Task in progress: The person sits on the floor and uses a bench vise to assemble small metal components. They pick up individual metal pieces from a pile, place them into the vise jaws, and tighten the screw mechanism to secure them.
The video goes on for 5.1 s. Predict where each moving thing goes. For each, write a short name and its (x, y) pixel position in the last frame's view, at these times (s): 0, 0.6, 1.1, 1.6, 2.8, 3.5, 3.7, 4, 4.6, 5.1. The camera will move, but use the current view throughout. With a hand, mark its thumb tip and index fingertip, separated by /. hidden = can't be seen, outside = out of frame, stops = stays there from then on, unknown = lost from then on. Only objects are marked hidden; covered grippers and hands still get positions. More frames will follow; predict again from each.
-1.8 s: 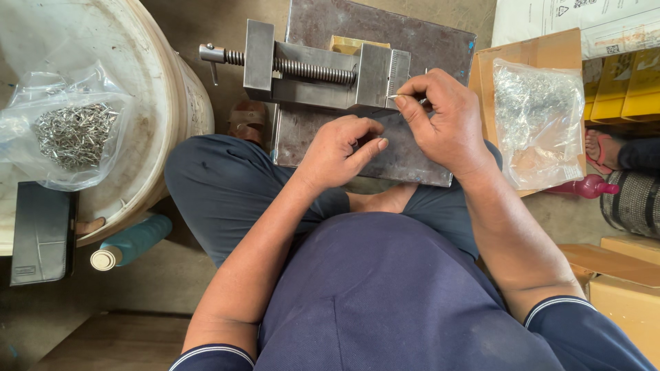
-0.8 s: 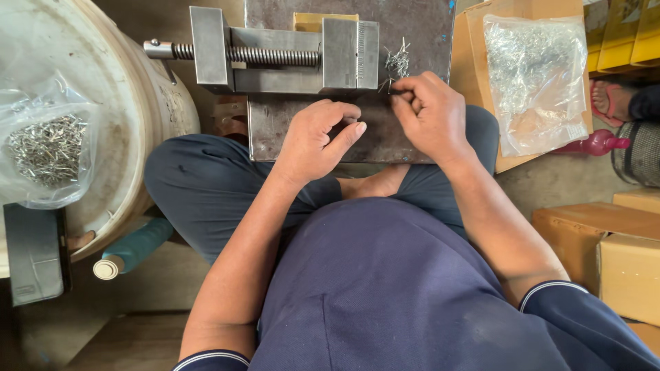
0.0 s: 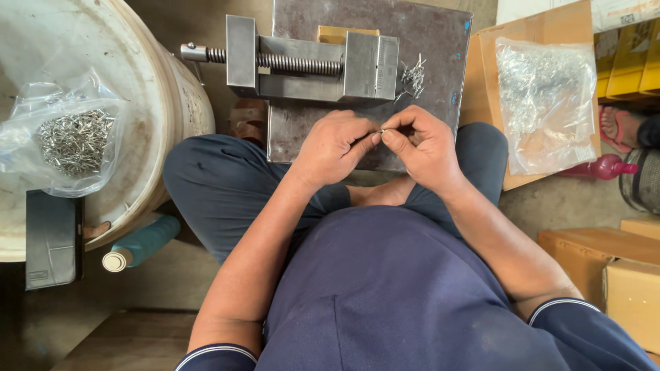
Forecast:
small metal pin: (379, 131) (383, 87) hidden hidden hidden hidden hidden hidden hidden hidden
small metal pin: hidden hidden hidden hidden hidden (404, 109) (404, 109) (404, 109) (406, 113) (388, 136)
left hand: (380, 138)/(374, 137) (379, 137)/(375, 125) (380, 137)/(375, 127) (377, 134)/(374, 123) (376, 135)/(373, 123) (375, 134)/(371, 124) (376, 135)/(372, 124) (376, 134)/(372, 123) (377, 134)/(373, 124) (380, 141)/(386, 125)
right hand: (385, 131)/(388, 127) (390, 90)/(396, 84) (394, 89)/(397, 81) (417, 98)/(420, 90) (400, 109)/(404, 101) (430, 102)/(430, 96) (424, 115)/(425, 106) (417, 108)/(420, 101) (411, 115)/(420, 115) (398, 130)/(398, 141)

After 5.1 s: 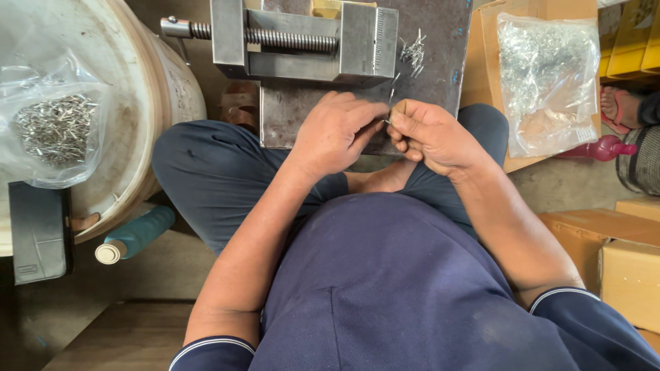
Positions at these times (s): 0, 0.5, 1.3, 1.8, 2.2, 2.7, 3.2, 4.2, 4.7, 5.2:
small metal pin: (387, 121) (380, 117) (385, 66) hidden hidden hidden hidden hidden hidden hidden
small metal pin: (392, 94) (392, 94) (392, 94) (392, 94) (392, 94) (392, 94) (386, 113) (384, 74) hidden hidden
left hand: (378, 126)/(385, 109) (378, 126)/(370, 122) (382, 124)/(376, 109) (380, 123)/(375, 109) (377, 122)/(373, 108) (379, 121)/(374, 107) (384, 124)/(372, 126) (383, 123)/(378, 108) stops
right hand: (397, 114)/(397, 126) (390, 120)/(391, 116) (391, 64)/(399, 60) (396, 67)/(398, 56) (416, 85)/(417, 77) (401, 93)/(404, 90) (392, 110)/(395, 110) (394, 71)/(396, 68) (425, 65)/(427, 57) (408, 74)/(410, 69)

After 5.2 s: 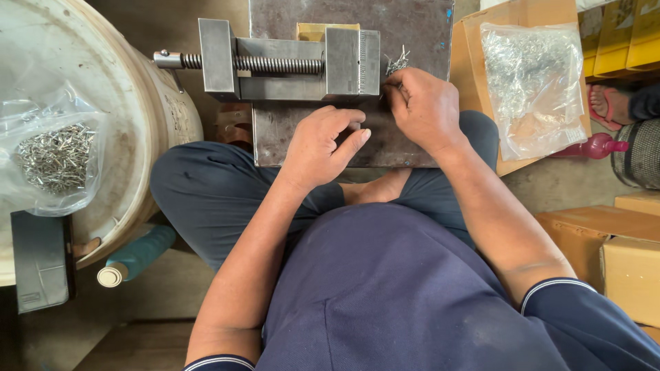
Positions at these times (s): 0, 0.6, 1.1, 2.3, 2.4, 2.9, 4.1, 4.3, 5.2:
small metal pin: (385, 89) (370, 127) (368, 86) hidden hidden hidden hidden hidden hidden
small metal pin: hidden hidden hidden hidden hidden (371, 123) (360, 97) stops
left hand: (367, 135)/(361, 119) (368, 136)/(360, 137) (367, 134)/(363, 102) (366, 135)/(362, 115) (365, 135)/(363, 115) (370, 138)/(364, 127) (364, 133)/(361, 109) (365, 134)/(360, 107) (365, 134)/(363, 101)
right hand: (390, 87)/(393, 83) (376, 127)/(378, 123) (376, 87)/(380, 82) (419, 85)/(422, 80) (416, 83)/(420, 77) (381, 117)/(387, 116) (367, 97)/(371, 95) (365, 99)/(368, 94) (364, 94)/(371, 88)

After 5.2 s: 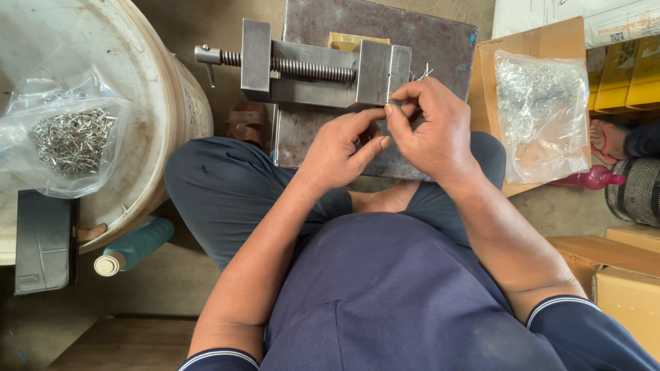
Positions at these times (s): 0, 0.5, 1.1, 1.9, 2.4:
vise screw with handle: (208, 56) (208, 56) (208, 56) (211, 44) (220, 40)
left hand: (387, 143)/(388, 112) (386, 143)/(386, 113) (385, 144)/(386, 116) (179, 51)/(209, 63) outside/(202, 9)
right hand: (391, 105)/(398, 100) (392, 111)/(403, 91) (387, 116)/(400, 74) (416, 140)/(421, 121) (412, 142)/(418, 125)

